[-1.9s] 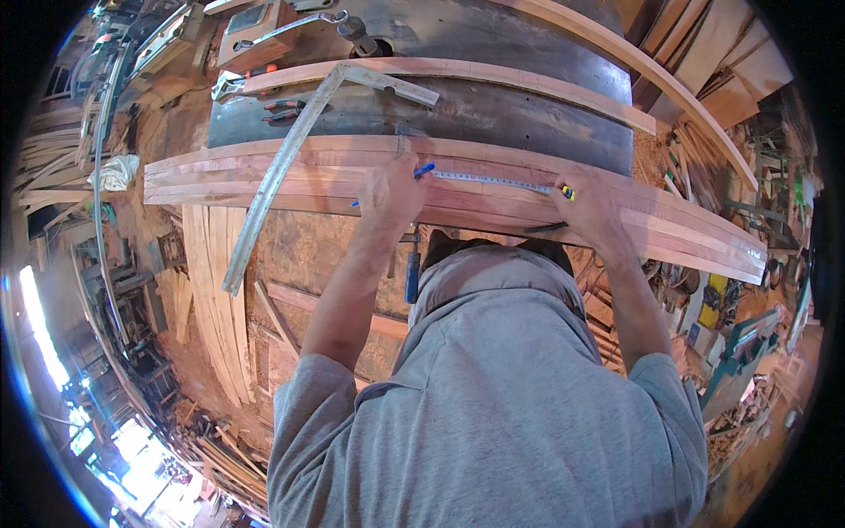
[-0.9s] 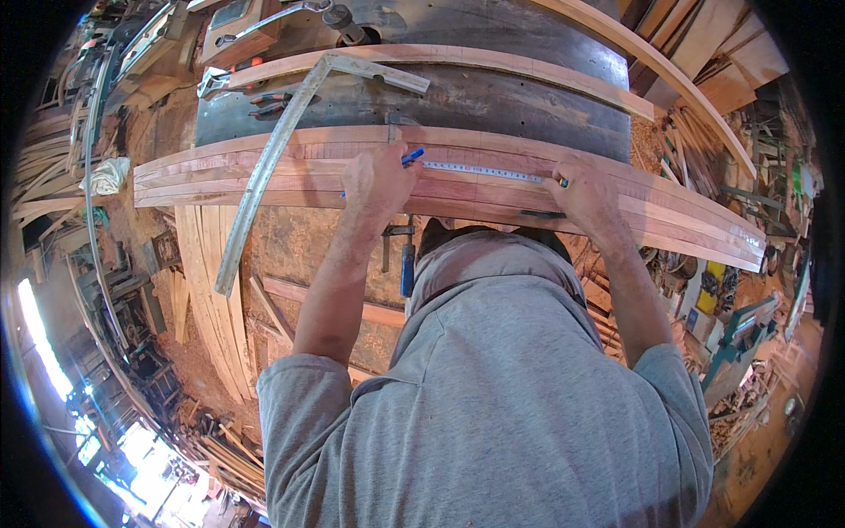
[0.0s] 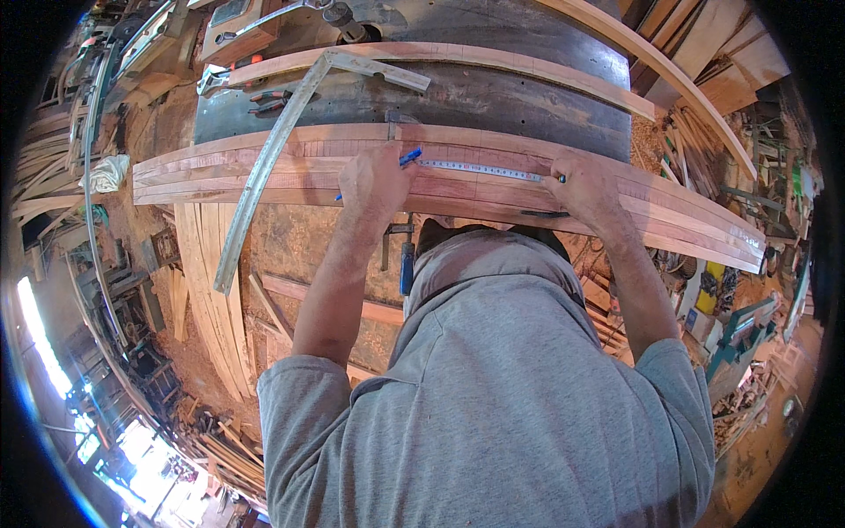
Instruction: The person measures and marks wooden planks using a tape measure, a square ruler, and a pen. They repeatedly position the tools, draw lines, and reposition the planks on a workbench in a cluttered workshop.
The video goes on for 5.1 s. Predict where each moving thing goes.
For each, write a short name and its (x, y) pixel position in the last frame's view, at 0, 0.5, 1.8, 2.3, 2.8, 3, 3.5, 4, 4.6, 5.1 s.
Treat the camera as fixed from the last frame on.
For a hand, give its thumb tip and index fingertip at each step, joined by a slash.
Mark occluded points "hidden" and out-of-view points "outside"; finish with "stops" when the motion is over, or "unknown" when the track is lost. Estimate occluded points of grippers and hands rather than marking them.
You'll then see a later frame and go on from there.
blue pen: (407, 158) (395, 152) (420, 178) (418, 185) (425, 187) (425, 187) (425, 189) (450, 193) stops
left hand: (413, 166)/(396, 155) (410, 150)/(398, 147) (444, 175)/(450, 168) (449, 179)/(453, 170) (455, 183)/(456, 172) (455, 183)/(456, 172) (454, 183)/(455, 174) (478, 189)/(478, 177) stops

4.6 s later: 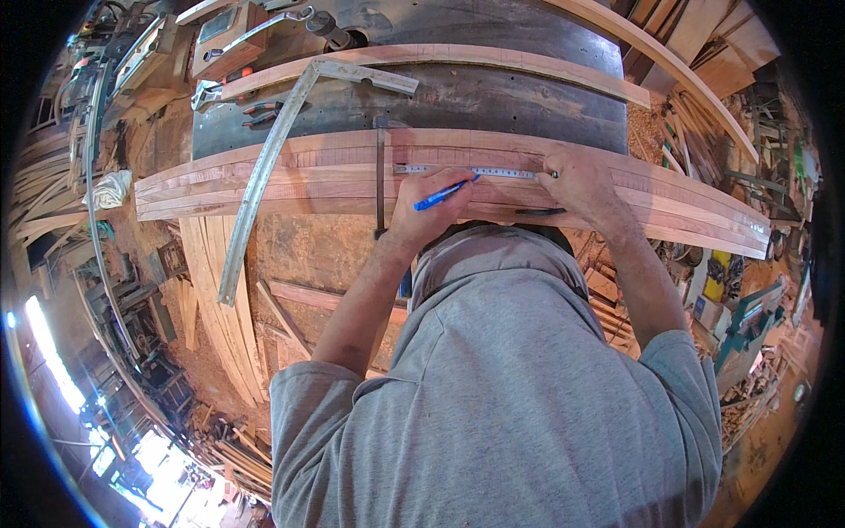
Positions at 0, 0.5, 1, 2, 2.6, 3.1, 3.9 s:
blue pen: (444, 194) (442, 193) (269, 206) (492, 297) (481, 215) (481, 220) (434, 243)
yellow tape measure: (554, 174) (555, 174) (562, 114) (549, 105) stops
metal L-shaped square ruler: (271, 152) (271, 152) (266, 162) (483, 207) (493, 177) (494, 178) (497, 188)
left hand: (471, 188)/(470, 175) (469, 188)/(468, 177) (285, 207)/(256, 194) (498, 289)/(477, 293) (489, 227)/(479, 221) (487, 229)/(480, 222) (458, 212)/(452, 204)
right hand: (542, 177)/(554, 176) (542, 178)/(552, 174) (542, 93)/(559, 99) (554, 102)/(557, 101) (555, 133)/(558, 128) (557, 135)/(562, 133) (558, 136)/(570, 134)

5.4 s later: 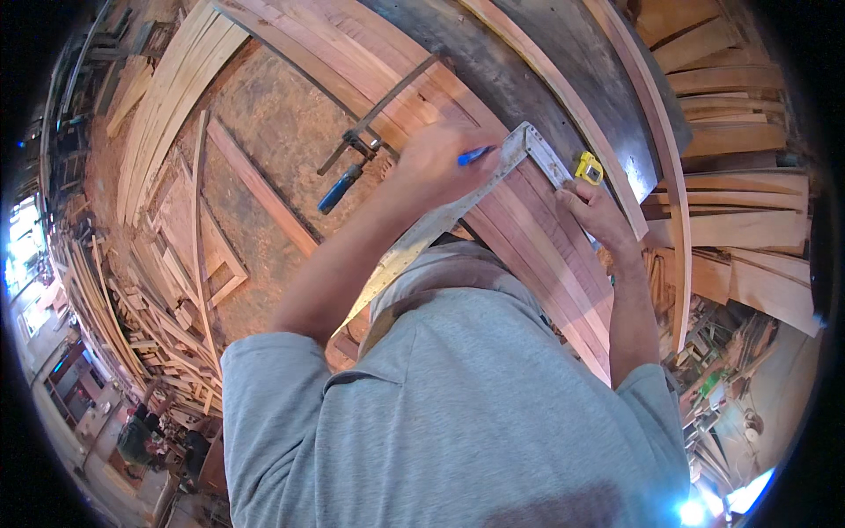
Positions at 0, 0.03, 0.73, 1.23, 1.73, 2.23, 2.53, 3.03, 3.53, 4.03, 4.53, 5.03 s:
blue pen: (474, 154) (465, 163) (420, 200) (419, 196) (417, 196) (447, 147) (472, 139) (468, 138) (473, 126) (424, 156) (460, 145) (484, 123)
metal L-shaped square ruler: (465, 201) (462, 202) (471, 169) (470, 169) (469, 168) (468, 175) (465, 182) (461, 185) (453, 185) stops
left hand: (491, 158)/(494, 149) (484, 163)/(488, 154) (423, 203)/(429, 186) (418, 200)/(431, 185) (421, 200)/(430, 190) (475, 146)/(477, 128) (486, 139)/(492, 121) (479, 140)/(485, 130) (490, 127)/(494, 120) (448, 156)/(452, 143) (450, 159)/(432, 159) (497, 128)/(501, 115)

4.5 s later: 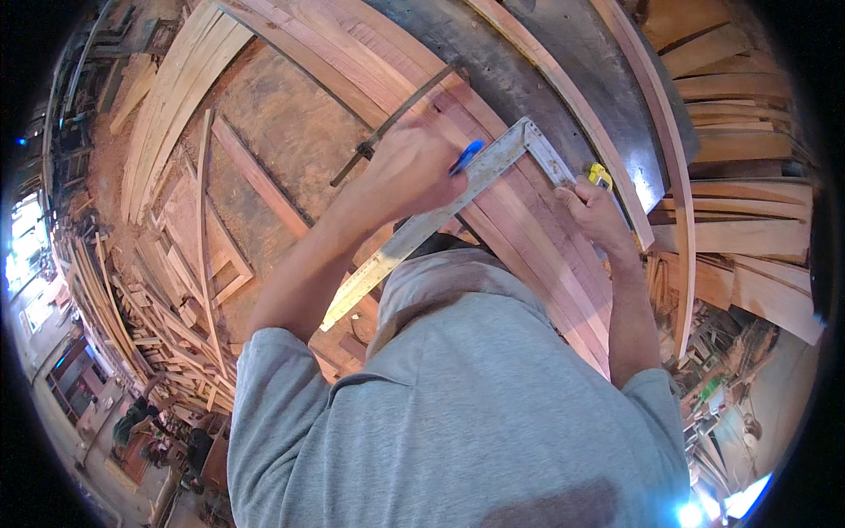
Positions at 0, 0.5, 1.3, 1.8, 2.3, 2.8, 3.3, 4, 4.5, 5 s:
blue pen: (466, 157) (490, 135) (344, 201) (368, 85) (328, 198) (341, 124) (320, 120) (443, 284) (455, 273) (463, 271)
yellow tape measure: (599, 176) (599, 176) (599, 176) (591, 169) (625, 190) (562, 254) (425, 242) (475, 318) (510, 347) (530, 339)
metal L-shaped square ruler: (462, 191) (458, 192) (451, 107) (486, 116) (486, 116) (486, 116) (462, 99) (454, 40) stops
left hand: (456, 171)/(438, 170) (503, 139)/(508, 126) (370, 192)/(370, 174) (405, 94)/(393, 54) (357, 177)/(352, 146) (368, 124)/(366, 117) (353, 127)/(381, 86) (451, 304)/(460, 291) (471, 276)/(470, 267) (466, 272)/(472, 262)
right hand: (559, 193)/(565, 201) (559, 194)/(564, 200) (663, 104)/(665, 106) (580, 179)/(589, 164) (623, 195)/(625, 184) (547, 250)/(545, 228) (395, 237)/(419, 224) (459, 315)/(472, 303) (498, 343)/(508, 330) (525, 334)/(526, 336)

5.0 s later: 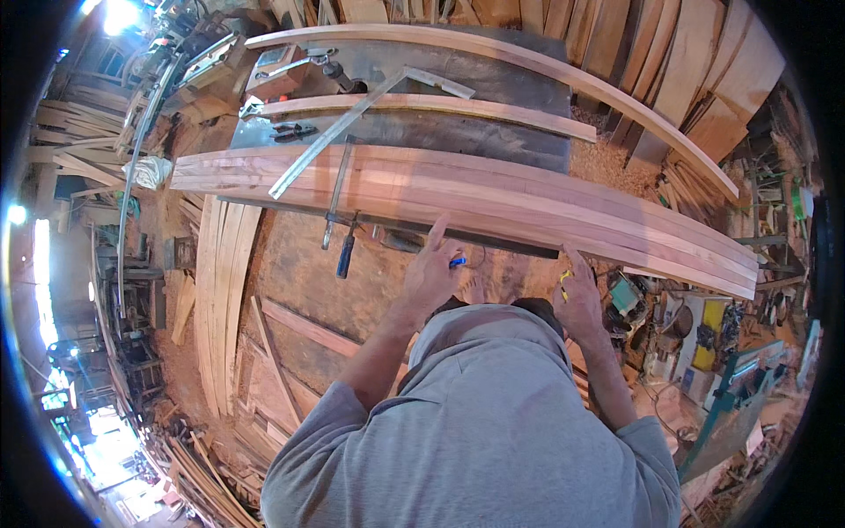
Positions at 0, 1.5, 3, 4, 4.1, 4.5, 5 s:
blue pen: (457, 263) (489, 279) (496, 277) (481, 276) stops
yellow tape measure: (565, 284) (545, 294) (532, 302) (636, 287) (640, 279) hidden hidden
left hand: (458, 261)/(459, 251) (491, 275)/(482, 273) (489, 274)/(493, 261) (482, 276)/(479, 273) stops
right hand: (559, 285)/(563, 287) (547, 290)/(547, 283) (527, 297)/(538, 296) (626, 276)/(640, 267) (638, 283)/(653, 273) (674, 284)/(694, 271) (673, 277)/(694, 264)

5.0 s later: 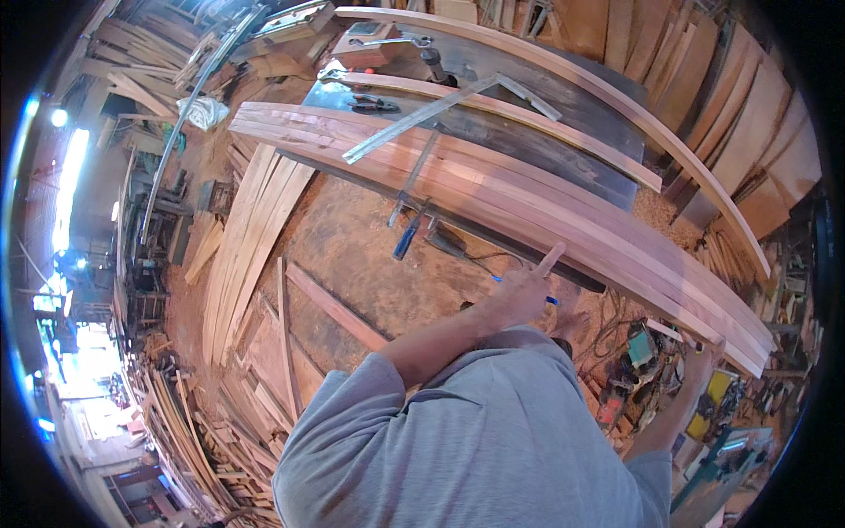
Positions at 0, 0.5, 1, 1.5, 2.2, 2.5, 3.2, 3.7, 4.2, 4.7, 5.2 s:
blue pen: (526, 290) (530, 291) (527, 290) (527, 291) (538, 299) (541, 301) (540, 272) (508, 202) (508, 239) (508, 241) (516, 232)
yellow tape measure: hidden hidden hidden hidden hidden hidden (568, 294) (633, 258) (627, 249) (624, 249) (616, 250)
left hand: (536, 295)/(536, 289) (540, 296)/(547, 284) (539, 293)/(538, 289) (543, 293)/(542, 290) (536, 301)/(544, 286) (535, 296)/(546, 279) (561, 290)/(556, 293) (512, 200)/(504, 194) (530, 240)/(527, 217) (527, 238)/(526, 218) (518, 232)/(527, 218)
right hand: (695, 341)/(716, 334) (693, 344)/(712, 338) (692, 340)/(712, 332) (693, 347)/(711, 337) (687, 351)/(705, 341) (699, 351)/(715, 343) (556, 306)/(573, 295) (625, 257)/(629, 252) (618, 248)/(622, 243) stops

